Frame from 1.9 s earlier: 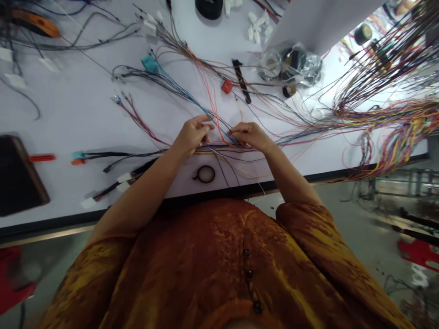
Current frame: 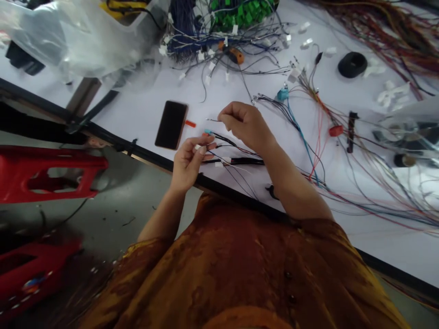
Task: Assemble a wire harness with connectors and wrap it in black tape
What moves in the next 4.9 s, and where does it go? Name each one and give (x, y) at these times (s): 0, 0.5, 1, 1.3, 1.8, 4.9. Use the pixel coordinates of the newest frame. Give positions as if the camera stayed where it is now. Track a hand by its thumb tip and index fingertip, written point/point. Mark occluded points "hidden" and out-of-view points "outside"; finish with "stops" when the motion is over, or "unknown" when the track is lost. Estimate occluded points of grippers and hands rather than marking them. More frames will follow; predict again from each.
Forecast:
multicolored wire harness with connectors: (302, 181) (292, 173) stops
left hand: (209, 146)/(208, 140) (194, 139)/(199, 143) (197, 143)/(199, 147) (203, 145)/(205, 148) (207, 152)/(210, 150) (321, 95)/(315, 85)
right hand: (218, 119)/(219, 125) (207, 145)/(210, 148) (210, 151)/(213, 153) (212, 151)/(214, 156) (214, 152)/(217, 158) unknown

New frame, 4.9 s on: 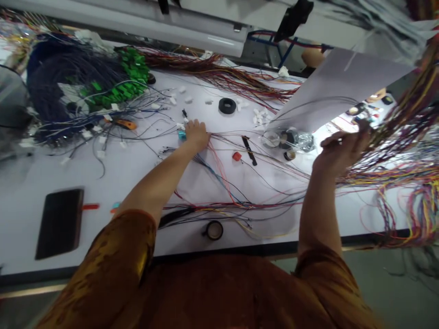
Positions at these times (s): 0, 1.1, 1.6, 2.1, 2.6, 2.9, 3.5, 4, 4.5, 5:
multicolored wire harness with connectors: (219, 206) (219, 206) (219, 206) (219, 206) (219, 206) (219, 206) (219, 206) (219, 206) (224, 198) (220, 203)
long thin dark wire: (302, 110) (228, 158) (204, 153) (187, 183) (216, 178) (263, 191) (215, 165) (196, 223) (178, 222) (173, 219)
left hand: (213, 133)/(208, 126) (181, 94)/(185, 98) (112, 81)/(130, 110) (66, 158)/(78, 187) (117, 151)/(142, 169) (263, 191)/(260, 195) (116, 108)/(128, 116) (92, 236)/(100, 240) (109, 258)/(107, 248) (70, 252)/(84, 240)

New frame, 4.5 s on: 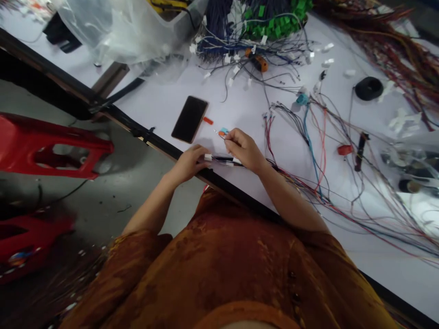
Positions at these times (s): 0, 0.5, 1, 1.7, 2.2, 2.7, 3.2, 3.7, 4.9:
long thin dark wire: (295, 169) (296, 163) (299, 162) (302, 160) (302, 159) (305, 155) (304, 160) (304, 169) hidden
left hand: (210, 163)/(211, 155) (212, 140)/(214, 139) (216, 130)/(216, 137) (218, 129)/(218, 140) (219, 132)/(218, 142) (220, 135)/(218, 144) (219, 138)/(218, 145) (214, 143)/(215, 144) (224, 132)/(224, 132)
right hand: (225, 142)/(228, 143) (221, 138)/(222, 142) (226, 140)/(227, 146) (226, 142)/(231, 147) (226, 146)/(232, 153) (226, 147)/(231, 155) (228, 146)/(229, 153) (223, 149)/(220, 152) (289, 201)/(290, 198)

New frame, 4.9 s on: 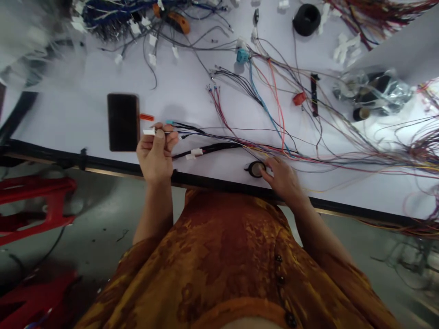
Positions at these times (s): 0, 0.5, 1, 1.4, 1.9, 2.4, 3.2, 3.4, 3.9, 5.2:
small black tape roll: (257, 169) (175, 118) (165, 136) (183, 120) (192, 125) (189, 128) (203, 148) (204, 156) (201, 157) hidden
left hand: (160, 127)/(162, 126) (162, 126)/(163, 126) (162, 124)/(164, 131) (161, 131)/(161, 136) (166, 130)/(162, 138) (166, 131)/(164, 135) (187, 136)/(193, 143) (199, 158)/(200, 157) (199, 156)/(199, 156) (197, 125)/(204, 131)
right hand: (262, 171)/(262, 167) (173, 103)/(181, 108) (181, 155)/(173, 146) (184, 119)/(181, 116) (194, 120)/(192, 116) (195, 126)/(200, 122) (212, 172)/(201, 163) (212, 140)/(208, 137) (207, 121)/(209, 123) (201, 129)/(206, 138)

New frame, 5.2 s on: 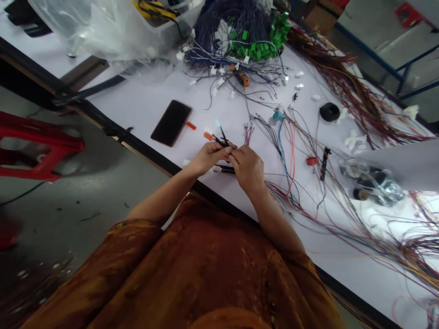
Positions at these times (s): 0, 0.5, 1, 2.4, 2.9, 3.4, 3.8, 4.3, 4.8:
right hand: (233, 152)/(232, 160) (225, 138)/(229, 143) (226, 132)/(224, 138) (244, 158)/(244, 157) (261, 160)/(261, 163) (279, 150)/(274, 160) (290, 149)/(282, 157) (268, 174)/(268, 178) (271, 179)/(270, 184)

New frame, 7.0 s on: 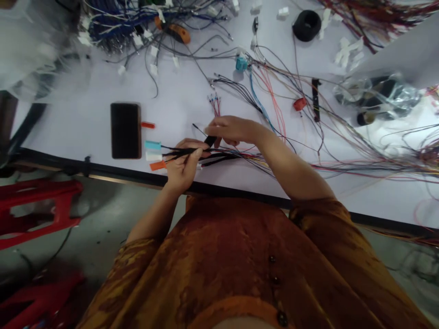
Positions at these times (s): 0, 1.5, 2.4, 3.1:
small black tape roll: (212, 139) (224, 129) (238, 135) (239, 137)
left hand: (200, 150)/(206, 151) (197, 140)/(202, 144) (217, 138)/(216, 131) (218, 135)/(218, 140)
right hand: (201, 126)/(210, 134) (224, 128)/(220, 122) (241, 133)/(238, 125) (237, 135)/(234, 127)

